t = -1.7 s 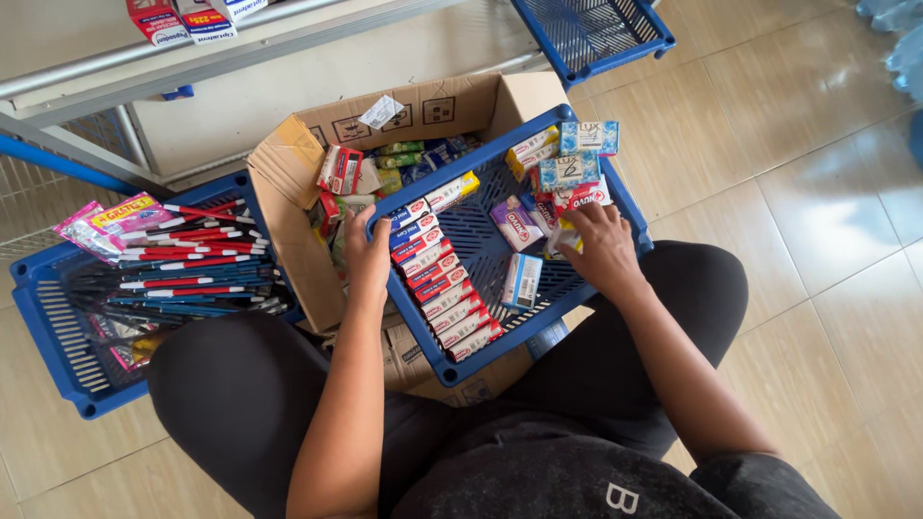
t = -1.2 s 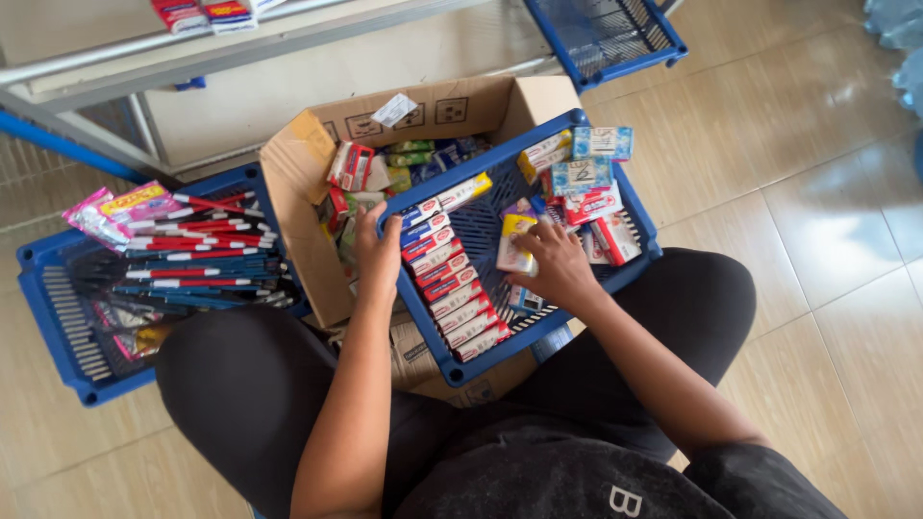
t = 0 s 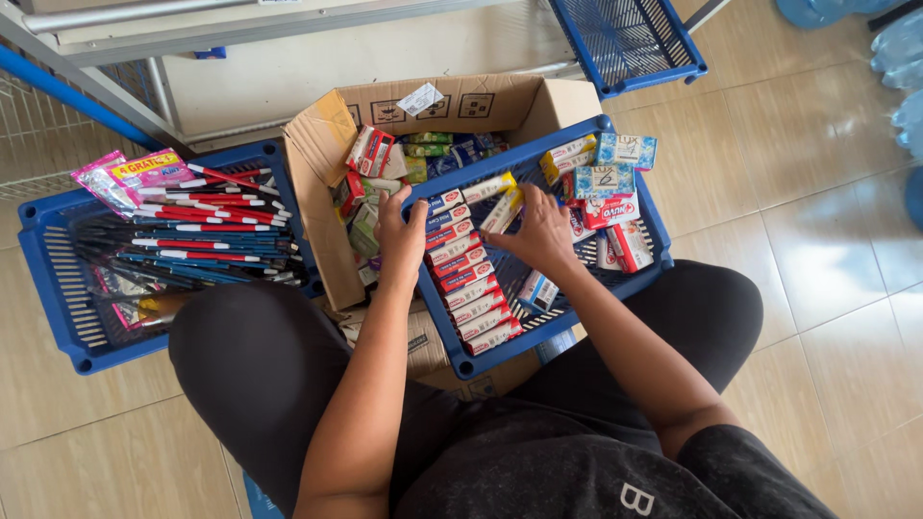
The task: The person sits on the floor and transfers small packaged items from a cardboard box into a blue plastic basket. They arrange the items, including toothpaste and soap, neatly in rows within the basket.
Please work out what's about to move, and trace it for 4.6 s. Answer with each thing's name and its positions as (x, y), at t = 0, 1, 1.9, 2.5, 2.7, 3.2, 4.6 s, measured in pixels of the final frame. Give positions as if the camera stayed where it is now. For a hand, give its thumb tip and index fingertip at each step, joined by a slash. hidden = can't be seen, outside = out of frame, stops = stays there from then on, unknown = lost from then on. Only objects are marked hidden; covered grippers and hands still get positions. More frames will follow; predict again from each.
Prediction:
yellow and white soap bar: (502, 212) (493, 214) (497, 226) (489, 223) (482, 206) (488, 230) (479, 201)
purple and white soap bar: hidden (534, 217) (535, 231) (542, 238) stops
right hand: (487, 240)/(524, 187) (523, 236)/(535, 211) (520, 233)/(522, 213) (495, 231)/(476, 189) (497, 198)/(484, 179) (488, 250)/(470, 192) (483, 210)/(471, 176)

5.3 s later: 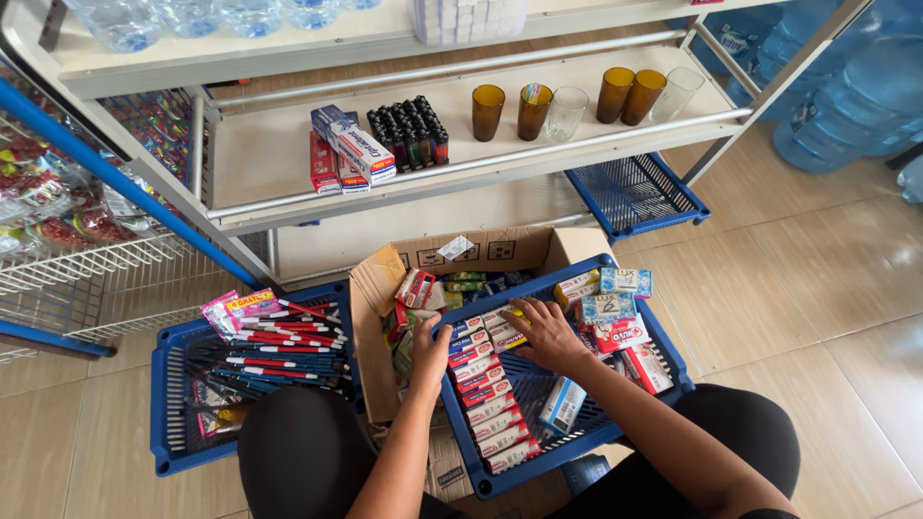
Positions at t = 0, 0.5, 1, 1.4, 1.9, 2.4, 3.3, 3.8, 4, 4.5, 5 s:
purple and white soap bar: (554, 357) (552, 350) (557, 352) (551, 350) (522, 357) stops
light blue Lux soap bar: (562, 404) (562, 404) (562, 404) (562, 404) (562, 404) (562, 404) (546, 423) (548, 392) (539, 383) (527, 379) (583, 396)
right hand: (517, 352)/(504, 310) (552, 348)/(548, 322) (558, 368)/(580, 351) (548, 364)/(569, 341) (526, 355)/(543, 343) (525, 363)/(553, 338) (561, 420)/(568, 398) (570, 370)/(568, 374) (571, 369)/(565, 374) (548, 398)/(550, 354) (599, 417)/(605, 391)

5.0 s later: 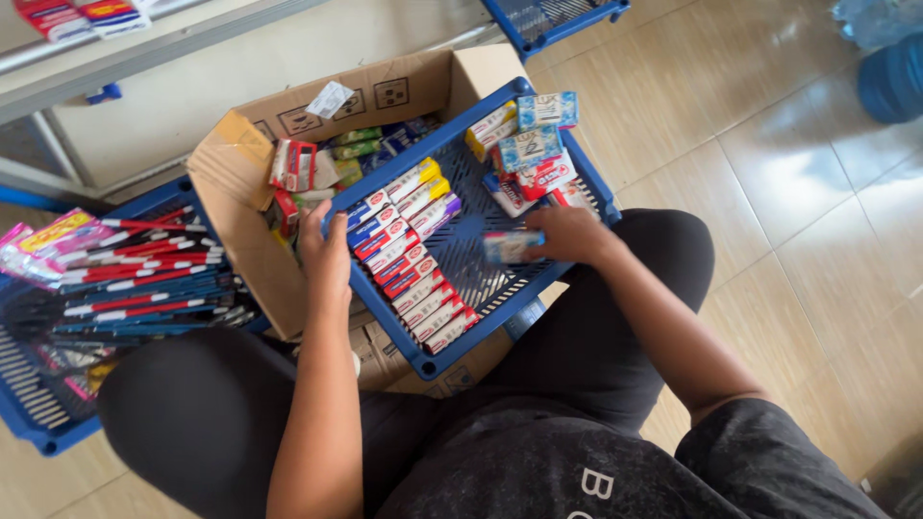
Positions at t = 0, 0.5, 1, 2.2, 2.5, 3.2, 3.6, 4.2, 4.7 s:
light blue Lux soap bar: (513, 247) (535, 239) stops
red Nuvo soap bar: (547, 176) (543, 177) (577, 173) (444, 228) stops
light blue Lux soap bar: (529, 147) (529, 147) (529, 147) (476, 208) (484, 201) (468, 186) stops
red and white soap bar: (571, 199) (571, 199) (571, 199) (571, 199) (571, 199) (565, 206) (562, 199) (472, 243) (473, 253)
right hand: (526, 255)/(529, 228) (533, 197)/(568, 150) (569, 174)/(580, 161) (469, 225)/(474, 195) (490, 224)/(498, 191) (553, 201)/(564, 174) (552, 202)/(566, 182) (497, 228)/(490, 207) (489, 253)/(481, 231)

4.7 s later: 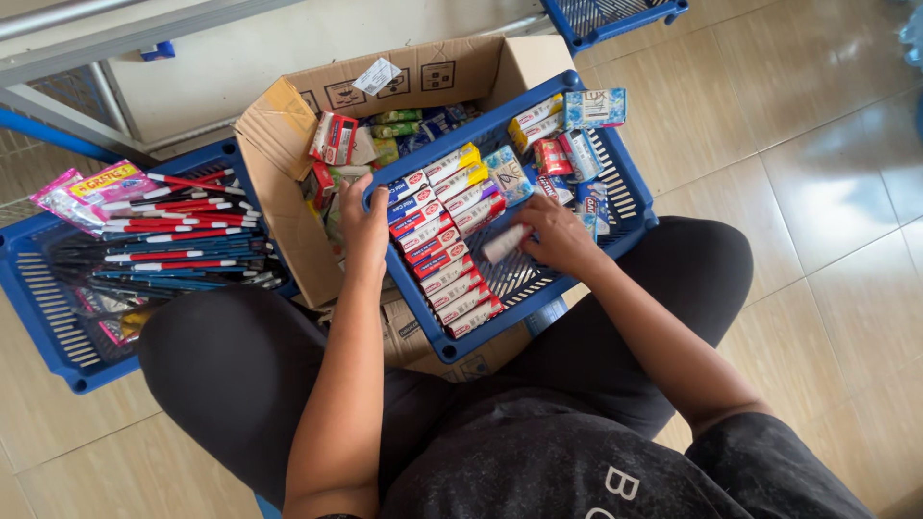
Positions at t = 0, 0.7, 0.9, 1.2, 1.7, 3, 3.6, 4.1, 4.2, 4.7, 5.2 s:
red and white soap bar: (505, 242) (488, 229) stops
yellow and white soap bar: (537, 112) (537, 112) (537, 112) (537, 112) (532, 116) (485, 251) (488, 244) (497, 241) stops
yellow and white soap bar: (541, 128) (541, 128) (541, 128) (541, 128) (536, 135) (494, 261) (498, 257) (508, 260) stops
red and orange soap bar: (551, 157) (551, 157) (551, 157) (551, 157) (551, 157) (551, 157) (551, 157) (551, 157) (551, 157) (557, 165) (483, 229)
light blue Lux soap bar: (594, 108) (594, 108) (594, 108) (594, 108) (594, 105) (546, 131) stops
right hand: (520, 244)/(514, 221) (495, 236)/(510, 202) (520, 185)/(540, 162) (543, 156)/(560, 138) (553, 151)/(547, 117) (499, 267)/(478, 236) (505, 263)/(505, 218) (574, 179)/(583, 150) (575, 177)/(582, 149) (538, 193)/(556, 158) (505, 227)/(498, 196)

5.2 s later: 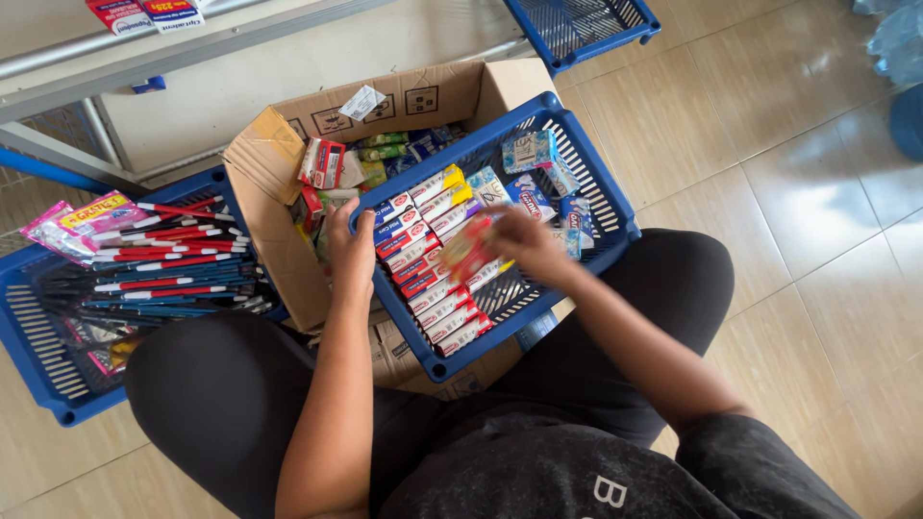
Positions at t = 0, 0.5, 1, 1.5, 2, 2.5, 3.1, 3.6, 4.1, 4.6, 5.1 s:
light blue Lux soap bar: (567, 242) (567, 242) (567, 242) (567, 242) (541, 245) (424, 292) (430, 301) stops
red and orange soap bar: (469, 248) (432, 274) stops
dark blue Nuvo soap bar: (531, 200) (526, 195) (535, 192) (414, 241) stops
light blue Lux soap bar: (528, 150) (528, 150) (528, 150) (528, 150) (528, 150) (528, 150) (528, 150) (528, 150) (521, 147) (501, 172) (500, 193)
right hand: (492, 245)/(484, 215) (521, 212)/(534, 183) (528, 217)/(544, 182) (451, 250)/(450, 213) (553, 265)/(545, 224) (449, 311)/(426, 263) outside unknown

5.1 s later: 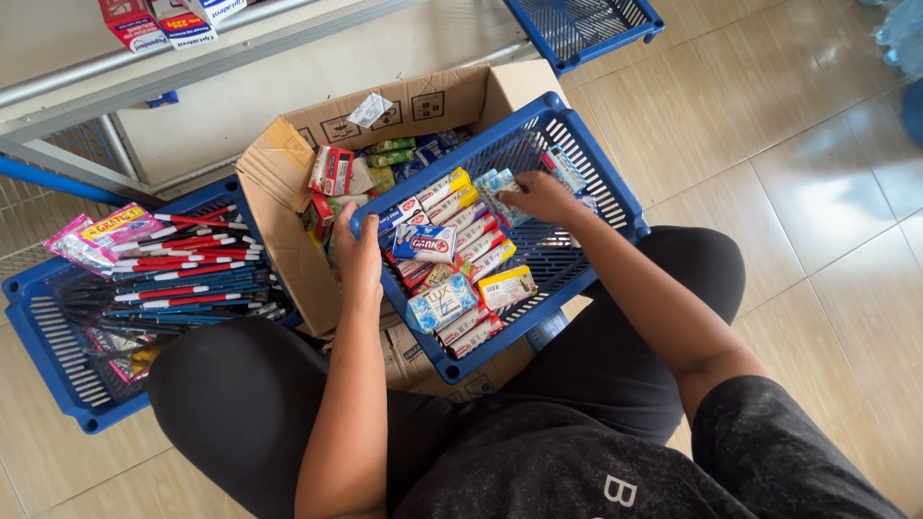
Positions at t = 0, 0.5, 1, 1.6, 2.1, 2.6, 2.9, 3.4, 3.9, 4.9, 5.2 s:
light blue Lux soap bar: (495, 199) (499, 195) (486, 170) (493, 176) stops
light blue Lux soap bar: (508, 195) (509, 199) (498, 185) (485, 160) stops
light blue Lux soap bar: (564, 170) (564, 170) hidden hidden (561, 169) (557, 151) (509, 196) stops
dark blue Nuvo soap bar: (578, 227) (578, 227) (578, 227) (578, 227) (578, 227) (578, 227) (578, 223) (577, 219) (577, 216) (545, 221) (528, 225)
right hand: (500, 196)/(516, 200) (495, 199)/(498, 183) (507, 193)/(488, 153) (512, 188)/(497, 134) (556, 170)/(569, 142) (559, 167)/(558, 145) (523, 202)/(501, 187) (520, 196)/(513, 172) (569, 220)/(594, 201) (543, 230)/(560, 197) (517, 301)/(515, 275)

